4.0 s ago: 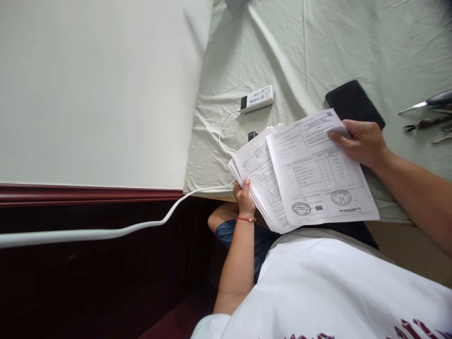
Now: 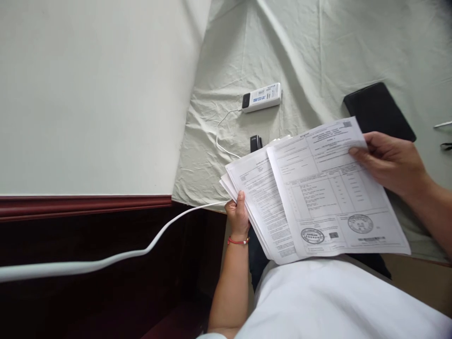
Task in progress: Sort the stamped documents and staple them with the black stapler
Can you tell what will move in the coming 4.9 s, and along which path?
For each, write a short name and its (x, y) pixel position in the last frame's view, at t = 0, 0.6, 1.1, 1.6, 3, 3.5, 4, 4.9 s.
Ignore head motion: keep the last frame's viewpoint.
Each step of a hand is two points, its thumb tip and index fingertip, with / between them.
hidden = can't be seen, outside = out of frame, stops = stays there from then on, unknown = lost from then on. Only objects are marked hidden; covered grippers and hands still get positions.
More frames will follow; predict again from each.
stamped document sheet: (335, 190) (337, 201) (335, 201) (335, 200) (334, 201) (335, 204) (337, 206) (331, 204)
right hand: (347, 152)/(346, 150) (348, 154)/(349, 160) (346, 155)/(348, 161) (346, 155)/(347, 159) (346, 154)/(344, 157) (345, 156)/(338, 155) (343, 158)/(335, 156) (340, 158)/(334, 154)

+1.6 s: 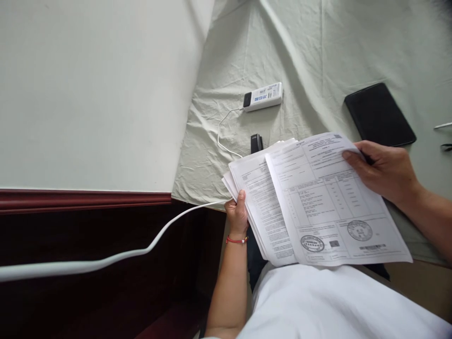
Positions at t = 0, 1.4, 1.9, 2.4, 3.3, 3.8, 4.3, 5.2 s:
left hand: (242, 190)/(247, 191) (242, 190)/(247, 190) (242, 189)/(247, 190) (243, 189)/(247, 190) (243, 190)/(247, 189) (245, 194)/(247, 190) (252, 196)/(257, 192) (270, 203)/(272, 186)
right hand: (345, 155)/(346, 159) (346, 155)/(344, 158) (345, 156)/(338, 155) (342, 158)/(334, 156) (339, 159)/(333, 154) (339, 157)/(335, 154) (338, 157)/(338, 162) (338, 162)/(335, 158)

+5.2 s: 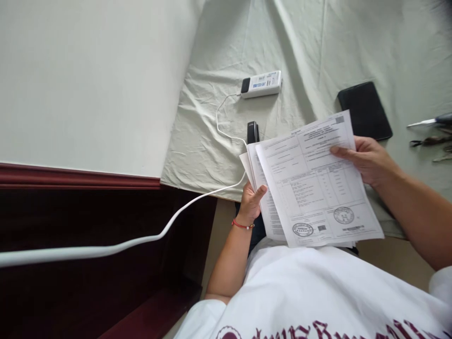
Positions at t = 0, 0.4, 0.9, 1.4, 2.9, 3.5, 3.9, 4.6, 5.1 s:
stamped document sheet: (318, 183) (306, 166) (306, 176) (306, 195) (297, 177) (294, 190) (293, 192) (295, 191) (299, 199)
stack of printed papers: (261, 186) (302, 168) (307, 179) (307, 196) (297, 179) (295, 190) (295, 192) (296, 191) (300, 199)
left hand: (266, 184)/(267, 172) (269, 169)/(266, 160) (271, 172)/(267, 162) (273, 179)/(273, 172) (258, 177)/(258, 161) (239, 174)/(245, 159) (217, 171)/(237, 160) (221, 168)/(243, 157) (256, 183)/(261, 158)
right hand: (328, 149)/(326, 146) (331, 149)/(324, 151) (323, 152)/(315, 145) (268, 146)/(266, 146) (317, 165)/(311, 146) (313, 180)/(308, 182) (312, 176)/(309, 178) (313, 179)/(305, 175) (313, 181)/(305, 173)

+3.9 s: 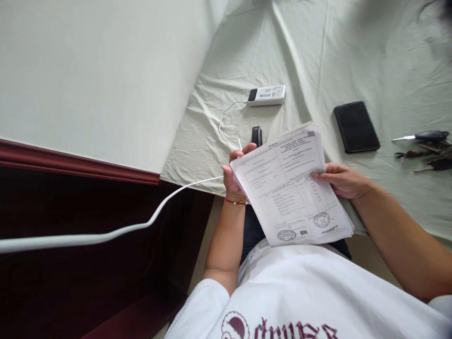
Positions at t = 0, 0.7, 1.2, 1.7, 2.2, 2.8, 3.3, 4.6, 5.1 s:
stamped document sheet: (292, 188) (294, 188) (297, 196) (298, 191) (297, 191) (298, 180) (301, 188) stops
stack of printed papers: (294, 188) (296, 188) (298, 196) (300, 191) (298, 191) (299, 180) (302, 188) stops
left hand: (226, 163)/(243, 156) (231, 158)/(249, 153) (260, 177)/(264, 157) (268, 167)/(267, 160) (267, 166)/(268, 160) (263, 166)/(264, 157) (272, 169)/(268, 158) stops
right hand: (310, 176)/(307, 179) (310, 179)/(303, 176) (311, 180)/(303, 175) (311, 174)/(304, 170) (309, 178)/(306, 173) (305, 132)/(297, 136) (261, 150)/(257, 155) (253, 155)/(252, 162) (252, 157)/(253, 162)

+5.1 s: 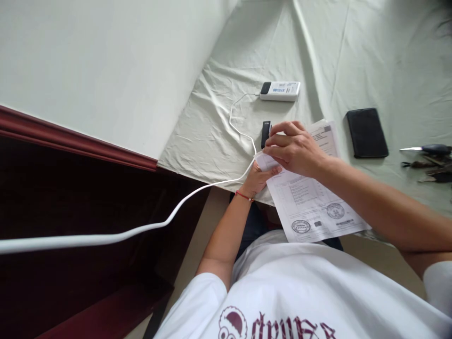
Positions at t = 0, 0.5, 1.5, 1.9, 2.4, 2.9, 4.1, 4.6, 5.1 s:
left hand: (283, 168)/(278, 158) (283, 170)/(278, 158) (283, 170)/(276, 158) (280, 171)/(275, 160) (281, 168)/(276, 155) (282, 169)/(276, 159) (267, 159)/(265, 159) stops
right hand: (266, 151)/(264, 156) (263, 152)/(264, 157) (262, 151)/(262, 158) (261, 151)/(255, 157) (270, 152)/(261, 152) (277, 148)/(279, 155) (275, 143)/(275, 149) (258, 123)/(261, 118) (252, 126)/(250, 127)

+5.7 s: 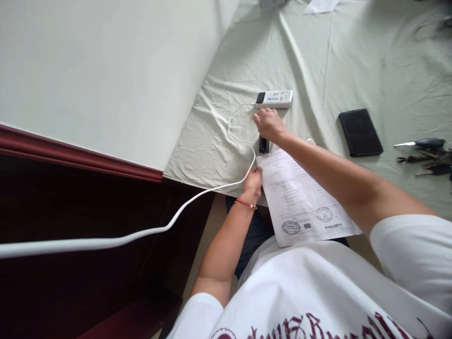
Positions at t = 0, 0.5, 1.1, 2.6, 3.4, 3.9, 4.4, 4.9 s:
stamped document sheet: (302, 197) (298, 186) (293, 162) (293, 161) (291, 161) (293, 159) (295, 152) (312, 159)
stack of printed papers: (303, 197) (300, 186) (294, 162) (294, 162) (293, 162) (248, 155) (251, 157) (270, 172)
left hand: (266, 164)/(266, 168) (255, 165)/(258, 166) (247, 158)/(254, 162) (250, 160)/(255, 161) (250, 159)/(254, 162) (251, 160)/(252, 162) (251, 159)/(251, 159) (251, 159)/(251, 158)

